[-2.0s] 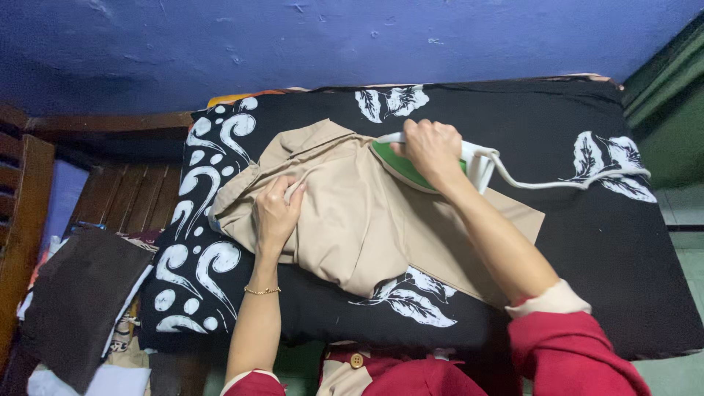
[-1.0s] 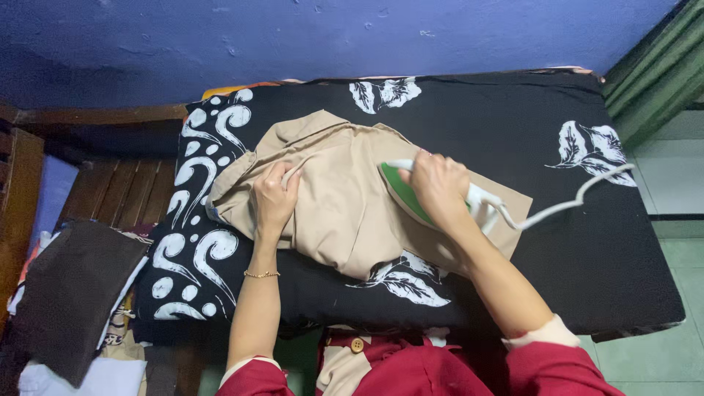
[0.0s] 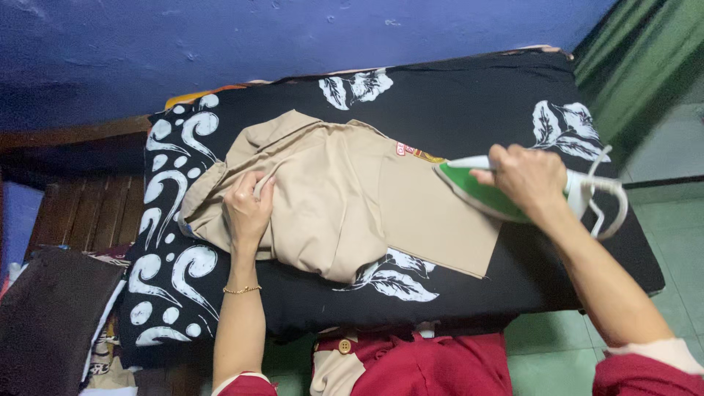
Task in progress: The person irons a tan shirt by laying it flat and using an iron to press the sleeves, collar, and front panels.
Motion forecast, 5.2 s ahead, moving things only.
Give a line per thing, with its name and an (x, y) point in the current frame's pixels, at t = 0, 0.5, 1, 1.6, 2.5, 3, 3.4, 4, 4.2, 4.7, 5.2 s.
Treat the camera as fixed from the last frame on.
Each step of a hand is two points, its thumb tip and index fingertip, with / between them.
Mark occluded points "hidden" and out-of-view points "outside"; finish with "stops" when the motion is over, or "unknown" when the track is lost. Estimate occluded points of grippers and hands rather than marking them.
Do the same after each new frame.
green and white iron: (506, 189) (460, 218) (419, 152) (403, 150) (523, 203) (464, 118) (431, 90) (438, 86) stops
tan shirt with badges: (333, 201) (329, 199) (335, 200) (332, 201) (336, 202) (342, 200) (335, 206) (308, 215) (308, 221) (418, 149) (495, 159)
left hand: (272, 178)/(262, 177) (269, 177)/(260, 175) (270, 181)/(263, 177) (270, 181)/(264, 181) (263, 181)/(258, 180) (256, 183)/(232, 168) (241, 184)/(226, 176) (199, 193)/(195, 190) (205, 190)/(200, 188) (329, 114)/(329, 108) (344, 82)/(355, 76)
right hand: (469, 176)/(504, 165) (418, 221)/(444, 200) (383, 146)/(408, 130) (367, 140)/(393, 128) (481, 179)/(522, 180) (430, 107)/(455, 94) (380, 113)/(386, 84) (302, 211)/(320, 160) (284, 217)/(304, 173) (463, 170)/(466, 135) (450, 224)/(459, 205)

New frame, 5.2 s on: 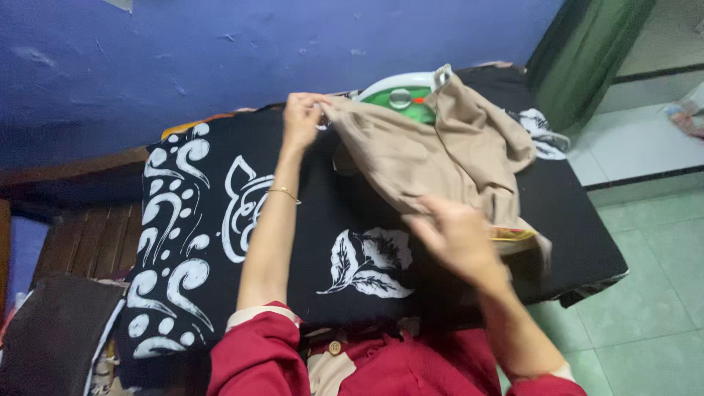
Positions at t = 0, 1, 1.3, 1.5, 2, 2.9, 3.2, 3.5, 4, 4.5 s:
green and white iron: (403, 97) (403, 97) (403, 97) (403, 97) (403, 97) (449, 95) (455, 99) stops
tan shirt with badges: (451, 160) (365, 204) (366, 198) (365, 217) (350, 236) (346, 241) (344, 237) (344, 242) (344, 244) (336, 228)
left hand: (314, 107)/(324, 101) (274, 225)/(253, 206) (231, 241)/(222, 218) (202, 270)/(190, 247) (200, 213)/(191, 202) (281, 190)/(280, 186) (244, 145)/(245, 144) (219, 154)/(210, 151) (228, 168)/(226, 169) (165, 119)/(169, 118)
right hand: (410, 220)/(417, 202) (387, 203)/(394, 187) (494, 176)/(501, 167) (529, 211)/(558, 198) (455, 122)/(454, 117) (432, 104)/(425, 88) (409, 143)/(410, 126) (493, 166)/(488, 176) (437, 168)/(444, 160) (420, 104)/(431, 93)

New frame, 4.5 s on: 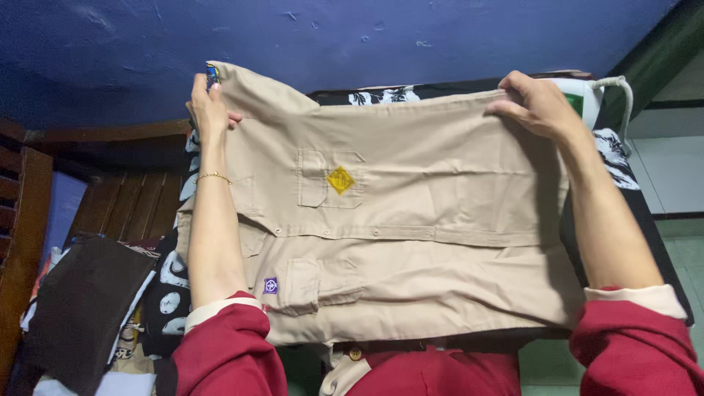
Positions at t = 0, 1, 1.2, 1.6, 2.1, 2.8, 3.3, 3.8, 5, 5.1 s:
green and white iron: (568, 101) (568, 101) (568, 101) (568, 101) (568, 101) (568, 101) (568, 101) (568, 101) (600, 121) (589, 125)
tan shirt with badges: (376, 225) (378, 203) (381, 200) (379, 206) (382, 205) (377, 203) (384, 205) (383, 203) (378, 213) (378, 213)
left hand: (216, 84)/(220, 84) (229, 175)/(210, 176) (218, 180)/(204, 183) (223, 194)/(206, 196) (256, 220)/(242, 227) (222, 272)/(199, 274) (225, 288)/(217, 297) (214, 297)/(196, 299) (367, 188)/(356, 152) (365, 188)/(353, 152)
right hand: (493, 106)/(508, 95) (524, 165)/(544, 170) (529, 161)/(551, 163) (520, 194)/(518, 180) (528, 186)/(525, 189) (556, 223)/(569, 230) (570, 257)/(589, 263) (574, 264)/(605, 283) (600, 95)/(628, 97) (580, 104)/(610, 96)

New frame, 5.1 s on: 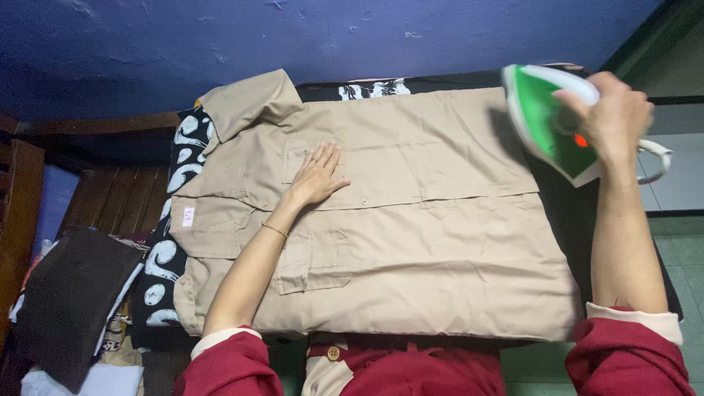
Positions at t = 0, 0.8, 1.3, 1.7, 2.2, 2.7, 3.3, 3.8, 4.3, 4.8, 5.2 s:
green and white iron: (559, 119) (474, 130) (456, 129) (374, 126) (503, 117) (453, 157) (456, 153) (409, 155) (311, 145) (300, 148) (352, 126)
left hand: (348, 183)/(337, 147) (253, 172)/(237, 152) (252, 171)/(230, 153) (252, 173)/(232, 154) (251, 173)/(233, 154) (351, 183)/(345, 158) (449, 275)/(460, 251) (227, 199)/(214, 187) (208, 181)/(201, 180) (222, 146)/(192, 142) (210, 147)/(203, 144)
right hand: (553, 99)/(582, 92) (445, 106)/(474, 100) (424, 113)/(454, 103) (340, 116)/(362, 100) (464, 97)/(495, 86) (416, 153)/(439, 131) (421, 130)/(448, 125) (376, 155)/(399, 132) (277, 146)/(295, 126) (267, 140)/(281, 127) (318, 120)/(339, 103)

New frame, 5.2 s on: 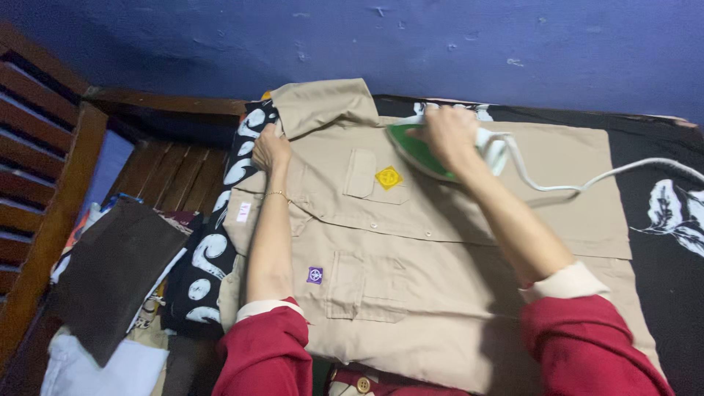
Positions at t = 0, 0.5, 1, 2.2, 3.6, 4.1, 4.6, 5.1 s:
green and white iron: (442, 150) (519, 153) (465, 150) (490, 217) (532, 247) (518, 218) (403, 188) (388, 194)
left hand: (282, 136)/(276, 132) (286, 133)/(278, 131) (286, 132)/(276, 130) (268, 168)/(259, 168) (264, 163)/(254, 165) (284, 188)/(268, 176) (278, 187)/(274, 178) (279, 189)/(280, 184)
right hand: (409, 136)/(435, 123) (479, 141)/(517, 130) (433, 133)/(463, 120) (455, 206)/(483, 189) (491, 240)/(522, 223) (480, 213)/(507, 191) (374, 181)/(388, 160) (356, 187)/(366, 171)

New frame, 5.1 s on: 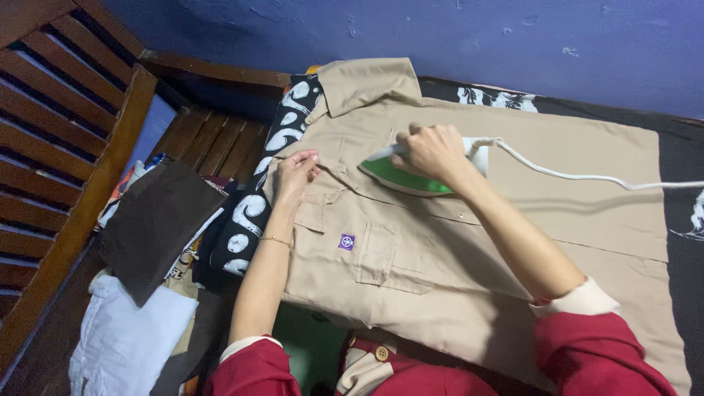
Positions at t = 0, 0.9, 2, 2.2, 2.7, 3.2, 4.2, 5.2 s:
green and white iron: (424, 168) (408, 161) (472, 170) (468, 160) (499, 152) (543, 181) (646, 239) (409, 127)
left hand: (315, 158)/(316, 154) (312, 159)/(312, 156) (312, 158)/(310, 155) (311, 158)/(310, 156) (313, 158)/(313, 156) (314, 159)/(313, 157) (311, 155)/(309, 153) (373, 242)/(376, 238)
right hand: (393, 158)/(405, 144) (371, 174)/(387, 158) (438, 170)/(454, 162) (433, 168)/(449, 158) (468, 154)/(483, 146) (512, 183)/(518, 173) (608, 213)/(630, 218) (376, 116)/(392, 101)

